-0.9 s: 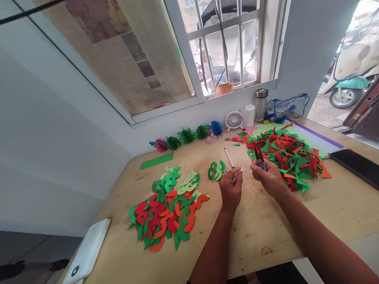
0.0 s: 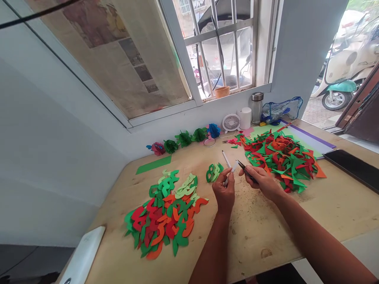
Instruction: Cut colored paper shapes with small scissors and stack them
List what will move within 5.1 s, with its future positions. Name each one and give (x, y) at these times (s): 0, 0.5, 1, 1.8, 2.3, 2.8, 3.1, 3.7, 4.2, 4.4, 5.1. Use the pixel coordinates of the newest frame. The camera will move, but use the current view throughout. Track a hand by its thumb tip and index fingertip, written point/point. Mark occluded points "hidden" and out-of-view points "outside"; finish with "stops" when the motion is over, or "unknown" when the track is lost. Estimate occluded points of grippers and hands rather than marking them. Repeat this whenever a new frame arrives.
right hand: (246, 167)/(241, 177) (244, 169)/(239, 178) (244, 168)/(240, 179) (243, 169)/(241, 178) (243, 169)/(241, 177) (241, 171)/(239, 179) (241, 171)/(239, 179) (241, 170)/(239, 178) (240, 172)/(240, 179) stops

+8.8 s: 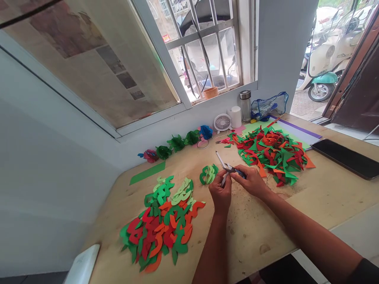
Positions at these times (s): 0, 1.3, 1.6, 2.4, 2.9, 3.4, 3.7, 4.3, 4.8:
left hand: (230, 176)/(230, 171) (228, 179)/(227, 171) (228, 178)/(226, 170) (223, 174)/(223, 169) stops

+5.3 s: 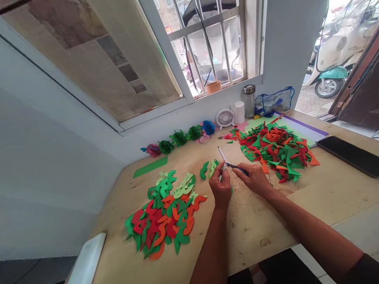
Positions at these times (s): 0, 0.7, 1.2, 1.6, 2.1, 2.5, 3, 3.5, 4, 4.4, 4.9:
white tape roll: (224, 173) (229, 168) (233, 159) (236, 164) stops
small black scissors: (237, 167) (244, 160) (246, 159) (238, 164) (231, 172) (229, 174) (229, 176) (228, 177) (233, 173) (241, 166) (241, 166)
left hand: (226, 171)/(225, 162) (234, 167)/(231, 160) (242, 161)/(241, 157) (225, 167)/(226, 164) (218, 170)/(221, 169) (217, 171)/(220, 171) (218, 170)/(219, 173) (218, 170)/(219, 173) (211, 170)/(213, 172) (217, 170)/(218, 172) (224, 171)/(224, 174)
right hand: (233, 171)/(236, 175) (241, 163)/(242, 161) (243, 162)/(245, 160) (236, 169)/(238, 166) (230, 177)/(232, 171) (228, 179)/(230, 174) (227, 182)/(229, 175) (227, 182)/(228, 176) (231, 176)/(236, 173) (240, 169)/(245, 168) (242, 165)/(243, 166)

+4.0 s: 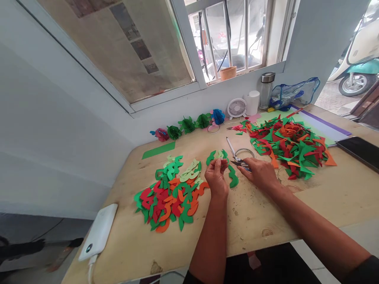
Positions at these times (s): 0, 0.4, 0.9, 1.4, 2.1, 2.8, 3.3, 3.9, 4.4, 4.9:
small black scissors: (241, 164) (250, 159) (250, 159) hidden hidden hidden hidden hidden hidden hidden
wavy green paper cutout: (233, 177) (233, 177) (233, 177) (233, 177) (233, 177) (235, 173) (234, 171) (243, 177) (241, 173) (237, 177)
left hand: (219, 159)/(221, 161) (226, 160)/(226, 162) (233, 161)/(233, 164) (240, 163)/(241, 167) (234, 162)/(234, 165) (236, 175)/(231, 161) (230, 180)/(227, 160) (242, 174)/(227, 155) (240, 170)/(227, 157) (232, 167)/(221, 156)
right hand: (239, 167)/(244, 165) (248, 162)/(253, 161) (251, 157)/(252, 159) (243, 164)/(242, 167) (244, 164)/(247, 168) (249, 158)/(247, 160) (246, 162)/(244, 163) (239, 168)/(237, 159) (241, 165)/(241, 155) (237, 168)/(237, 158)

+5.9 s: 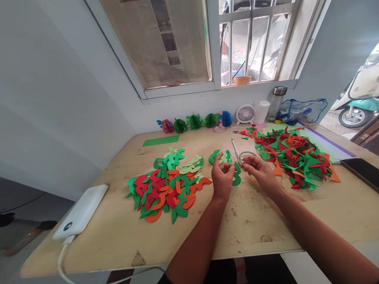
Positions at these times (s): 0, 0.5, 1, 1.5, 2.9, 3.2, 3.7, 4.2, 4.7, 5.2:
wavy green paper cutout: (237, 174) (238, 178) (240, 180) (241, 182) (241, 181) (240, 181) (243, 182) (239, 178) (243, 179) (244, 178)
left hand: (234, 167)/(224, 153) (236, 168)/(227, 153) (237, 168)/(228, 153) (238, 168)/(228, 154) (239, 168)/(229, 154) (237, 168)/(228, 154) (237, 169)/(229, 154) (239, 168)/(228, 153) (245, 171)/(236, 156) (247, 174)/(238, 157)
right hand: (243, 164)/(242, 161) (240, 167)/(241, 170) (240, 167)/(241, 171) (240, 168)/(241, 171) (242, 169)/(242, 172) (241, 168)/(241, 173) (242, 167)/(241, 172) (241, 168)/(242, 172) (245, 165)/(247, 169) (248, 160)/(249, 166)

